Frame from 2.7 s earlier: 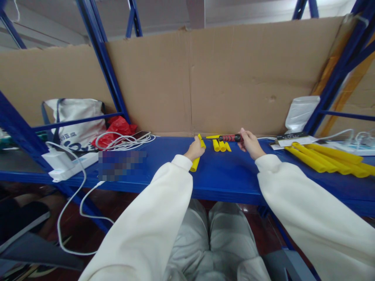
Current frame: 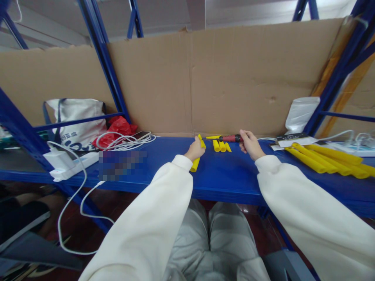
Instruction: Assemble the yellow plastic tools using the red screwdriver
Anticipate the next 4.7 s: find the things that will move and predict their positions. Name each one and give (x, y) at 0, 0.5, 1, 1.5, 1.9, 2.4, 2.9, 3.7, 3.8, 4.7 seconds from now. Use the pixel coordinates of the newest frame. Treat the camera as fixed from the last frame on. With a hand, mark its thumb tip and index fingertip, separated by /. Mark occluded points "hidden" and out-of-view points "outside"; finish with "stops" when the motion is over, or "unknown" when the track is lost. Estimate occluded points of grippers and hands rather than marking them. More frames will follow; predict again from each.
right hand: (236, 129)/(239, 132) (235, 130)/(238, 133) (233, 131)/(238, 133) (233, 131)/(238, 134) (232, 133)/(237, 135) (232, 131)/(236, 137) (232, 131)/(238, 138) (229, 133)/(237, 136) (229, 134)/(236, 136) (230, 135)/(236, 141)

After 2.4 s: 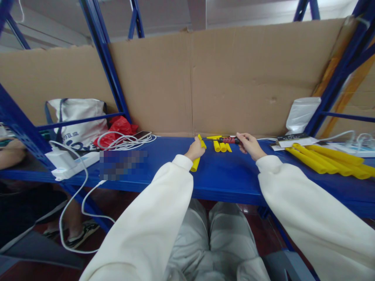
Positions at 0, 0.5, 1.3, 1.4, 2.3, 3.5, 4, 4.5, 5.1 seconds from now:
red and black screwdriver: (229, 140) (229, 139) (228, 138) (228, 138) (227, 144) (225, 154) stops
yellow T-shaped plastic tool: (198, 155) (198, 155) (198, 155) (198, 155) (198, 154) (220, 147) (221, 146) (221, 146) (219, 151)
left hand: (203, 149)/(202, 141) (203, 149)/(201, 142) (203, 149)/(201, 142) (203, 149)/(201, 142) (203, 147)/(204, 139) (216, 151)/(224, 143) (217, 150)/(224, 142) (217, 150)/(224, 141) (221, 148)/(227, 140)
right hand: (232, 131)/(237, 137) (233, 131)/(238, 138) (230, 133)/(237, 136) (229, 134)/(237, 136) (231, 135)/(236, 141) (222, 141)/(228, 142) (222, 141)/(227, 143) (221, 138)/(226, 142) (223, 137)/(229, 139)

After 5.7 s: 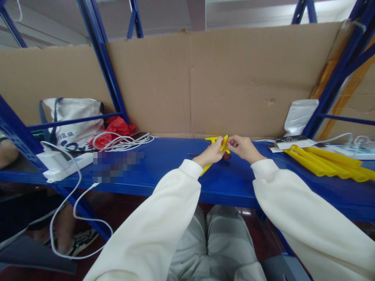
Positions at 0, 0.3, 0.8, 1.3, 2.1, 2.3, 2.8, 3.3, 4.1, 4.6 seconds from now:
red and black screwdriver: (225, 156) (225, 156) (216, 156) (223, 144) (229, 135) (230, 135) (230, 135) (229, 137) (230, 138) (230, 140)
yellow T-shaped plastic tool: (216, 155) (216, 154) (204, 154) (201, 155) stops
left hand: (222, 152)/(224, 146) (222, 152)/(224, 145) (210, 146)/(209, 138) (204, 148)/(201, 139) (207, 149)/(202, 140) (207, 148)/(203, 140) (207, 147)/(203, 140) (206, 149)/(202, 141) (204, 151)/(202, 142) (204, 151)/(202, 142)
right hand: (226, 144)/(228, 145) (226, 143)/(227, 144) (221, 158)/(225, 157) (231, 136)/(237, 139) (242, 127)/(246, 132) (242, 127)/(246, 132) (243, 127)/(245, 132) (240, 128)/(242, 132) (235, 131)/(241, 134) (237, 130)/(242, 136)

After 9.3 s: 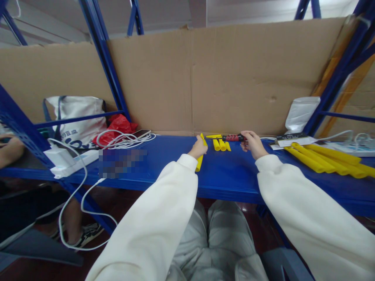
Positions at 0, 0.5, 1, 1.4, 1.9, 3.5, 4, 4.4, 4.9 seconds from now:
red and black screwdriver: (231, 138) (231, 138) (231, 138) (231, 138) (231, 138) (218, 150) (221, 153) stops
yellow T-shaped plastic tool: (201, 155) (201, 154) (201, 155) (201, 154) (201, 155) (206, 149) (219, 147) (221, 147) (209, 147)
left hand: (204, 150)/(204, 140) (204, 149)/(204, 140) (204, 150)/(203, 140) (204, 150)/(203, 140) (204, 150)/(204, 140) (211, 143)/(213, 133) (218, 150)/(224, 143) (219, 150)/(225, 143) (215, 144)/(215, 132)
right hand: (237, 129)/(242, 134) (238, 128)/(242, 134) (237, 130)/(242, 134) (238, 128)/(242, 135) (235, 129)/(241, 135) (221, 149)/(229, 148) (221, 140)/(228, 142) (221, 140)/(229, 142) (236, 142)/(239, 143)

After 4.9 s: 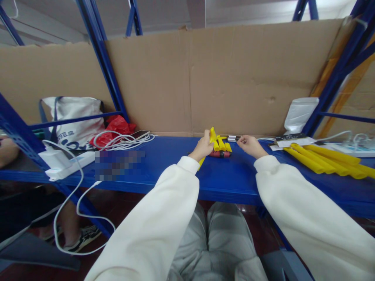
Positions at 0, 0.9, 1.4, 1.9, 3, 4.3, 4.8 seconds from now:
yellow T-shaped plastic tool: (208, 148) (220, 154) (243, 150) (230, 145) (206, 149) stops
left hand: (214, 145)/(214, 133) (228, 143)/(224, 136) (247, 142)/(246, 138) (234, 137)/(230, 132) (213, 149)/(226, 146) (212, 147)/(223, 143) (212, 147)/(223, 144)
right hand: (236, 143)/(239, 144) (250, 142)/(250, 144) (258, 139)/(255, 139) (248, 147)/(241, 147) (244, 144)/(238, 144) (249, 145)/(252, 147) (251, 149)/(255, 151)

